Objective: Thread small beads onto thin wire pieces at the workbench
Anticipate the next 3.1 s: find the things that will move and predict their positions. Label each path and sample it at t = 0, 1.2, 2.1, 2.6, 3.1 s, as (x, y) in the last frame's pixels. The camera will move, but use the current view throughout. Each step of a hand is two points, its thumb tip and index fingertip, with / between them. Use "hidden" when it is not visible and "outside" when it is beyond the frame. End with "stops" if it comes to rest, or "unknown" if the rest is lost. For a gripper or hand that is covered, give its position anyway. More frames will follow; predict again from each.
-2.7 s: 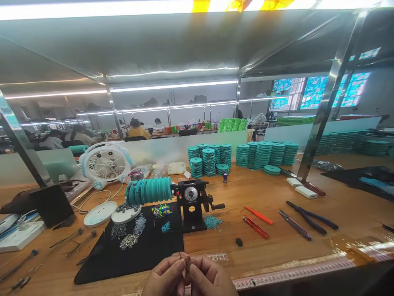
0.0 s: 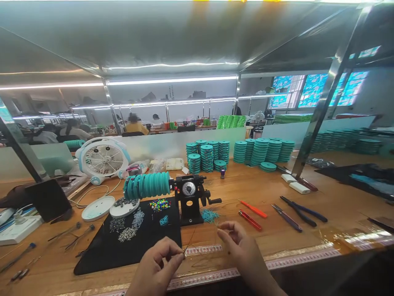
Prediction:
thin wire piece with small beads: (186, 248) (193, 234) (190, 215) (193, 225) (192, 224)
left hand: (188, 254)/(183, 269) (197, 233)/(189, 239) (177, 236)/(192, 232) (193, 224)/(189, 229) (194, 225)/(191, 232)
right hand: (215, 231)/(217, 232) (194, 255)/(191, 257) (189, 205)/(189, 211) (197, 226)/(200, 229) (193, 223)/(190, 228)

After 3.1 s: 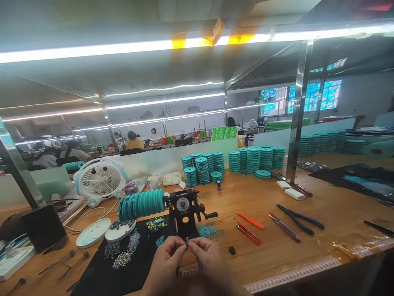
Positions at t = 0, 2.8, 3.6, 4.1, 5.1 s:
thin wire piece with small beads: (187, 243) (185, 245) (188, 240) (186, 251) (186, 249)
left hand: (188, 244)/(187, 251) (185, 249)/(182, 253) (187, 256)/(192, 257) (184, 245)/(184, 251) (185, 243)/(185, 253)
right hand: (188, 241)/(185, 248) (193, 245)/(188, 256) (188, 227)/(186, 235) (191, 256)/(189, 267) (192, 251)/(189, 261)

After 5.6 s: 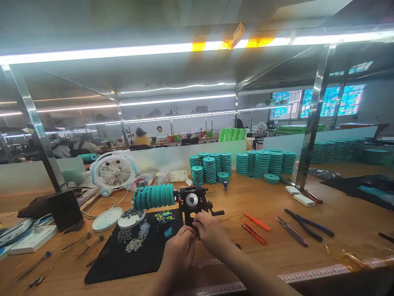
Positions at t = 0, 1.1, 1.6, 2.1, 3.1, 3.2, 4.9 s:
thin wire piece with small beads: (196, 232) (193, 234) (194, 232) (193, 234) (197, 237) (200, 238) outside
left hand: (196, 238)/(198, 246) (189, 232)/(192, 238) (191, 237)/(194, 246) (192, 230)/(192, 236) (196, 235)/(193, 240) (201, 241)/(196, 240) outside
right hand: (199, 221)/(196, 227) (196, 234)/(199, 240) (198, 225)/(195, 231) (204, 229)/(203, 234) (199, 233)/(202, 241) (199, 235)/(201, 243) (184, 280)/(191, 290)

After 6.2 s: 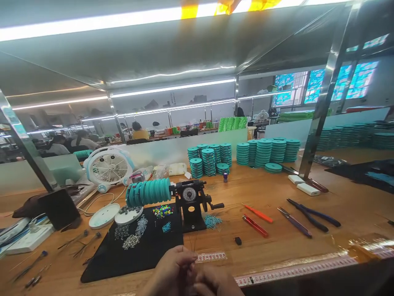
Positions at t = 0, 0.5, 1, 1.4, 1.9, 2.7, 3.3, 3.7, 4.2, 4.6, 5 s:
thin wire piece with small beads: (195, 252) (191, 245) (191, 245) (192, 247) (191, 244) (193, 247) (190, 257) (189, 256) (189, 258) stops
left hand: (197, 257)/(190, 260) (192, 252)/(185, 255) (198, 251)/(185, 259) (196, 253)/(189, 256) (191, 253)/(187, 257) (193, 252)/(188, 255) (190, 259)/(185, 259) (186, 261)/(185, 260) (188, 260)/(188, 264) (188, 265)/(188, 267) (188, 268)/(187, 266)
right hand: (194, 271)/(195, 273) (190, 232)/(197, 240) (193, 245)/(193, 247) (192, 245)/(198, 249) (192, 240)/(192, 246) (197, 242)/(197, 254) (214, 251)/(215, 260) (223, 252)/(222, 260) (228, 249)/(228, 260) (231, 253)/(232, 265) (231, 252)/(231, 263)

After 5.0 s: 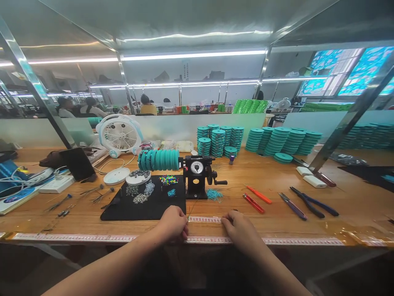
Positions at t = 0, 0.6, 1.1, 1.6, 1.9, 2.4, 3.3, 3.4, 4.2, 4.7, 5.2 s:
thin wire piece with small beads: (188, 218) (188, 218) (193, 215) (196, 213) (196, 213) (191, 211) (190, 215) (188, 215) (190, 215) (192, 215) (195, 214)
left hand: (186, 223)/(187, 222) (187, 223)/(187, 223) (193, 220)/(189, 218) (195, 215)/(192, 215) (196, 216)/(192, 217) (194, 211)/(189, 214) (191, 216)/(186, 217) (188, 217)/(185, 219) (185, 220)/(186, 220) (194, 217)/(188, 217) (195, 217)/(192, 215)
right hand: (226, 218)/(225, 225) (226, 219)/(225, 226) (218, 209)/(217, 217) (191, 235)/(188, 243) (198, 233)/(202, 239) (194, 231)/(183, 232) (210, 215)/(209, 223) (212, 214)/(212, 222) (223, 216)/(222, 223) (224, 214)/(225, 221) (212, 208)/(208, 214)

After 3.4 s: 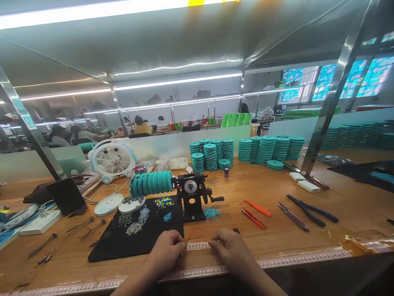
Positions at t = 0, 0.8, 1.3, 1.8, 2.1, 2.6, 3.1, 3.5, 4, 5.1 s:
left hand: (187, 247)/(184, 249) (184, 250)/(185, 251) (192, 246)/(186, 247) (193, 246)/(190, 245) (195, 246)/(190, 246) (192, 249)/(189, 249) (183, 252)/(185, 253) stops
right hand: (213, 239)/(214, 249) (225, 240)/(224, 248) (225, 237)/(227, 246) (210, 233)/(207, 240) (198, 240)/(199, 251) (200, 241)/(206, 252) (218, 246)/(220, 255) (228, 241)/(229, 249) (209, 243)/(206, 235) (228, 241)/(227, 249)

